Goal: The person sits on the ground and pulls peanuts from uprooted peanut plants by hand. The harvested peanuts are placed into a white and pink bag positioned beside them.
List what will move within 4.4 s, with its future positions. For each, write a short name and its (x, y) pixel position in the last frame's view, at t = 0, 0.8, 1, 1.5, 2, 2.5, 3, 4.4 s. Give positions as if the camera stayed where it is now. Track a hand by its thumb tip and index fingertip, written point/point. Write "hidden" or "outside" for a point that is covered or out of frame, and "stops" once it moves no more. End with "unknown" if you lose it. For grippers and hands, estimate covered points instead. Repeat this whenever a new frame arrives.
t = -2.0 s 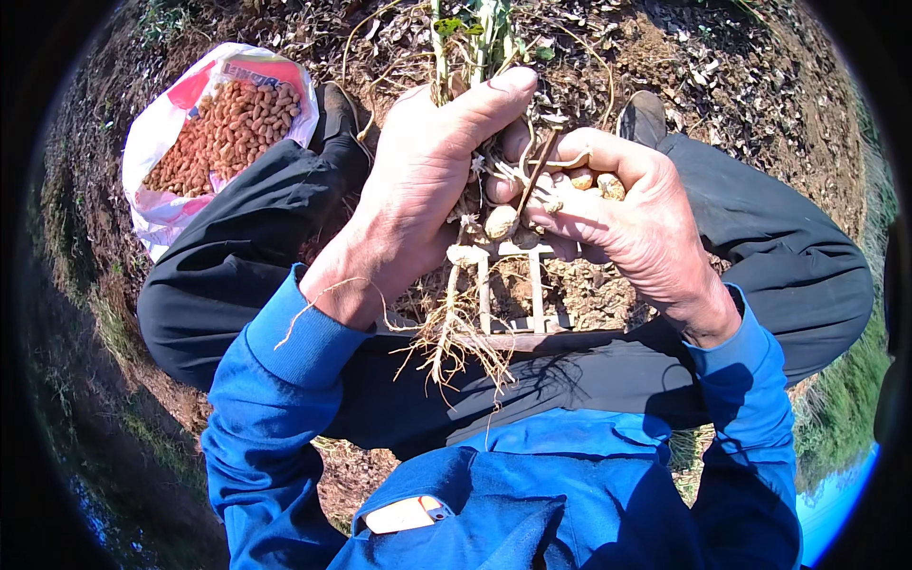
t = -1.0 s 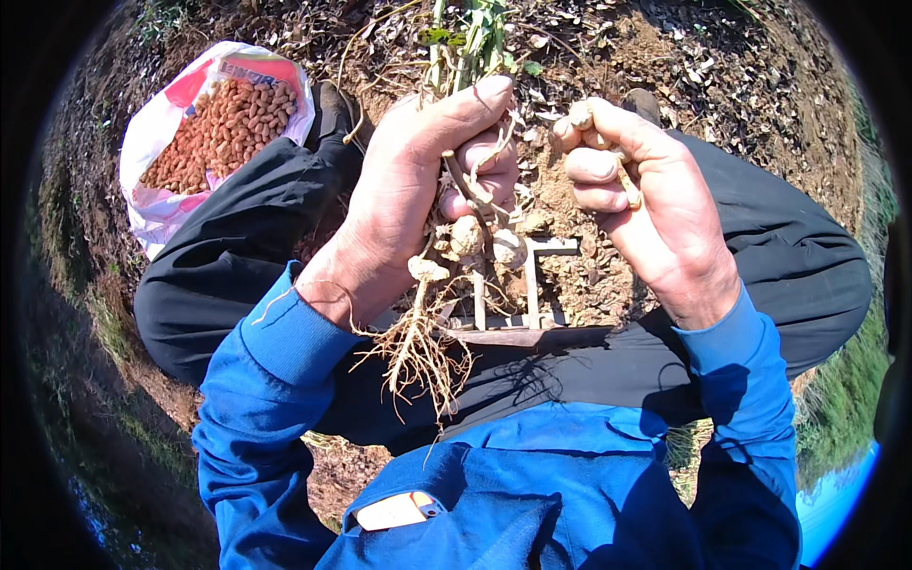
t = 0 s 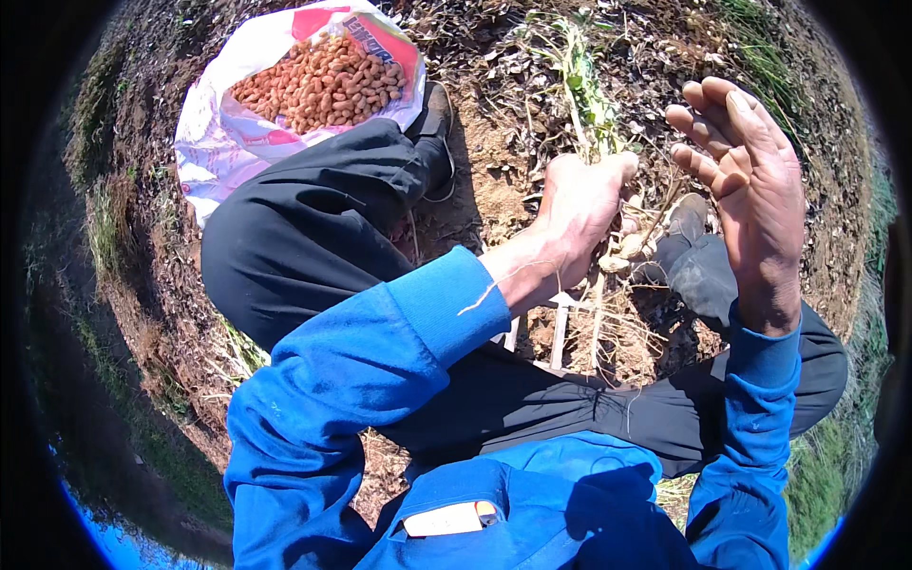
leafy peanut plant with roots: (613, 207) (629, 227) (626, 229) (614, 208) (604, 221) (590, 223) (612, 216) (601, 205)
handful of peanut pods: hidden (688, 243) hidden hidden hidden (721, 248) (698, 276) (672, 299)
left hand: (627, 162)/(634, 183) (663, 140)/(662, 175) (673, 149)/(672, 180) (651, 120)/(677, 163) (634, 133)/(663, 154) (629, 136)/(636, 176) (654, 126)/(651, 161) (621, 104)/(640, 147)
right hand: (742, 98)/(706, 85) (678, 254)/(687, 228) (673, 258)/(660, 250) (699, 250)/(671, 278) (681, 249)/(647, 271) (741, 236)/(718, 236) (664, 255)/(667, 237) (675, 250)/(661, 235)

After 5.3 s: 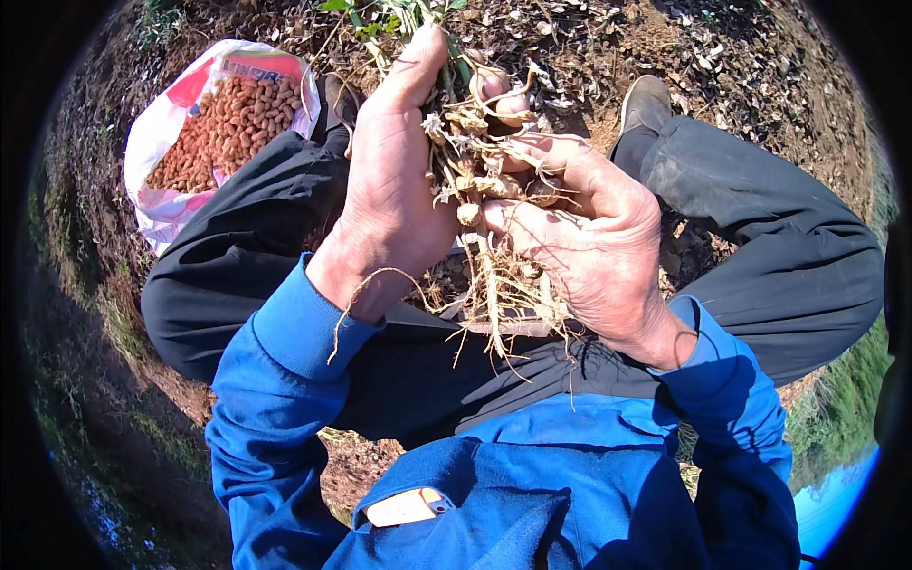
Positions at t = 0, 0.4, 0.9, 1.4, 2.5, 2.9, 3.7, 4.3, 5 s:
leafy peanut plant with roots: (459, 150) (461, 156) (464, 183) (473, 146) (258, 490) hidden hidden hidden hidden
handful of peanut pods: (553, 192) (561, 195) (573, 200) (562, 212) hidden hidden hidden hidden hidden
left hand: (422, 35)/(478, 88) (417, 47)/(471, 67) (457, 51)/(488, 90) (475, 82)/(489, 114) (274, 481)/(298, 477) (411, 399)/(410, 405) (286, 7)/(294, 6) (443, 29)/(447, 34) (456, 38)/(460, 48)
right hand: (495, 219)/(496, 155) (516, 184)/(514, 152) (520, 197)/(530, 190) (532, 205)/(536, 192) (391, 11)/(387, 26) (563, 14)/(568, 17) outside outside outside

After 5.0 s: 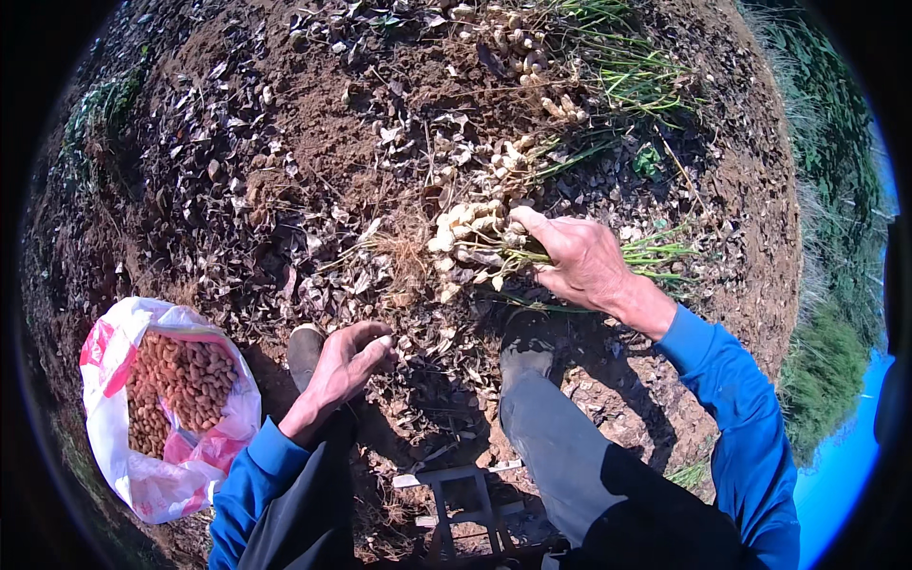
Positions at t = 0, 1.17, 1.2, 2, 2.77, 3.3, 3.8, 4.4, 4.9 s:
peanut plant with long green stems and many pods: (513, 249) (493, 250) (506, 236) (510, 272) (499, 283) (538, 344) (456, 373) (472, 402) (427, 378)
left hand: (388, 339)/(392, 335) (399, 366)/(403, 365) (403, 365)/(406, 363) (409, 376)/(409, 365) (423, 398)/(417, 378) (516, 363)/(520, 272) (478, 325)/(464, 315) (501, 372)/(497, 334) (422, 308)/(438, 321)
right hand: (545, 266)/(528, 217) (528, 279)/(540, 231) (540, 275)/(549, 232) (554, 298)/(553, 266) (552, 300)/(548, 272) (569, 319)/(580, 303) (614, 285)/(602, 247) (479, 343)/(478, 327) (494, 401)/(497, 366)

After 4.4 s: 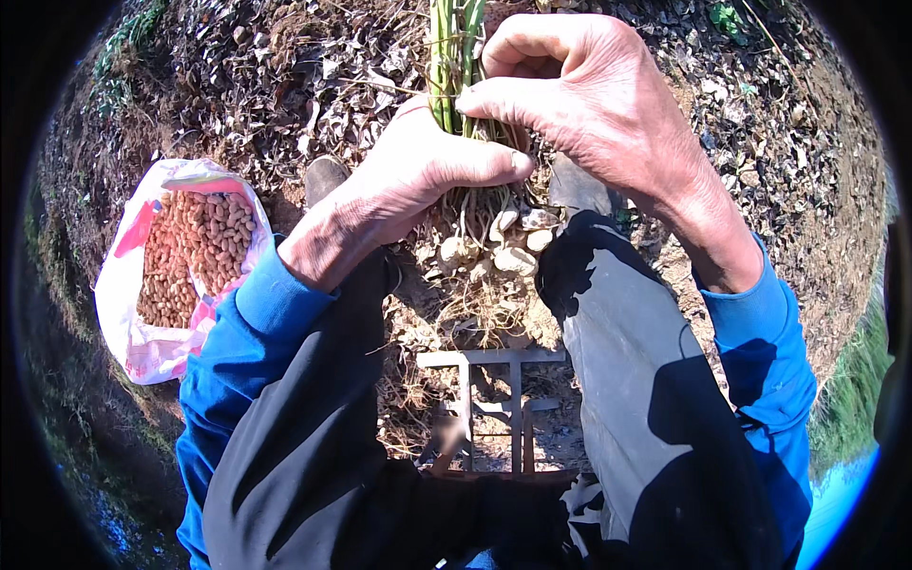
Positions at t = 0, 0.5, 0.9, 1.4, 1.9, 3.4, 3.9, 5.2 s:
peanut plant with long green stems and many pods: (473, 192) (417, 152) (418, 143) (423, 158) (408, 147) (453, 172) (459, 182) (470, 182)
handful of peanut pods: hidden hidden (473, 174) (487, 207) (547, 196) (505, 132) (642, 70) (516, 171)
left hand: (527, 161)/(529, 122) (417, 72)/(442, 94) (430, 76)/(441, 93) (426, 81)/(434, 118) (389, 72)/(397, 109) (460, 97)/(442, 140) (455, 116)/(442, 155) (462, 99)/(470, 128)
right hand: (485, 99)/(489, 87) (511, 200)/(516, 142) (485, 208)/(468, 150) (484, 207)/(475, 198) (537, 202)/(536, 182) (494, 141)/(491, 126) (626, 48)/(588, 41) (487, 177)/(485, 148)

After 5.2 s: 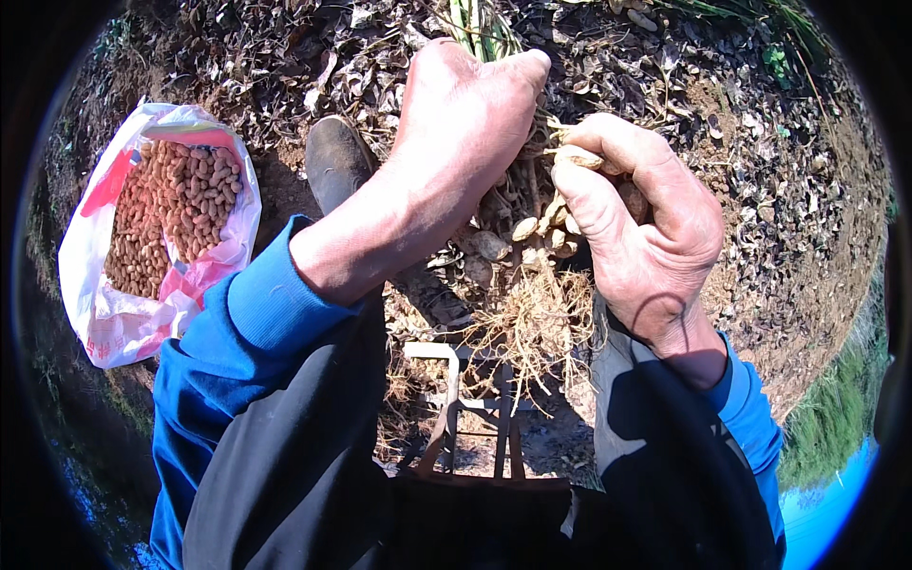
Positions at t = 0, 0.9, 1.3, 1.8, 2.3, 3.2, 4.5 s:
peanut plant with long green stems and many pods: (524, 171) (469, 120) (497, 123) (494, 130) (486, 131) (430, 120) (473, 150)
handful of peanut pods: (606, 174) (628, 188) (630, 182) (636, 177) (623, 140) (632, 192) (567, 202)
left hand: (534, 75)/(534, 109) (466, 11)/(481, 47) (503, 20)/(516, 47) (496, 28)/(517, 60) (489, 39)/(512, 66) (428, 20)/(453, 36) (501, 46)/(508, 69)
right hand: (568, 173)/(575, 139) (623, 152)/(596, 127) (556, 182)/(559, 147) (594, 165)/(600, 124) (579, 139)/(580, 105) (625, 124)/(591, 107) (521, 222)/(511, 213)

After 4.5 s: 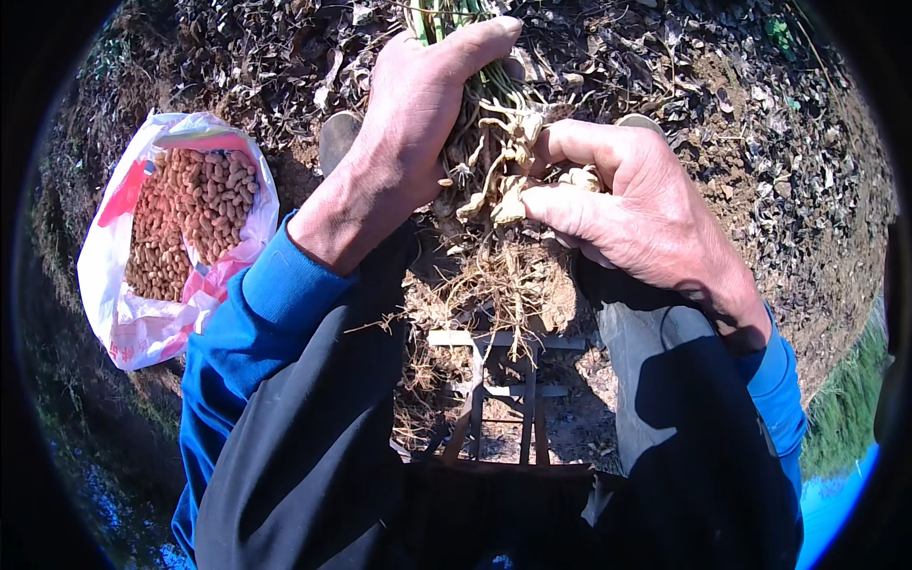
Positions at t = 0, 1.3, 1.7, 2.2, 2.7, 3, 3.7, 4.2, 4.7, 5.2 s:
peanut plant with long green stems and many pods: (482, 135) (437, 98) (440, 95) (462, 98) (469, 102) (433, 94) (447, 101) (437, 113) (391, 105) (434, 98)
handful of peanut pods: (577, 181) (634, 188) (613, 173) (568, 193) (584, 191) (611, 160) (586, 177) (592, 215) (576, 185) (567, 199)
left hand: (500, 32)/(509, 54) outside/(436, 3) outside outside/(459, 19) (447, 3)/(471, 18) outside/(422, 0) outside/(450, 9) outside/(447, 20) outside/(411, 9) outside/(433, 8)
right hand: (532, 203)/(523, 195) (572, 175)/(546, 154) (542, 185)/(549, 138) (510, 216)/(514, 158) (545, 169)/(538, 145) (599, 142)/(573, 117) (516, 183)/(506, 163) (529, 235)/(526, 244) (521, 200)/(507, 148) (507, 199)/(541, 192)

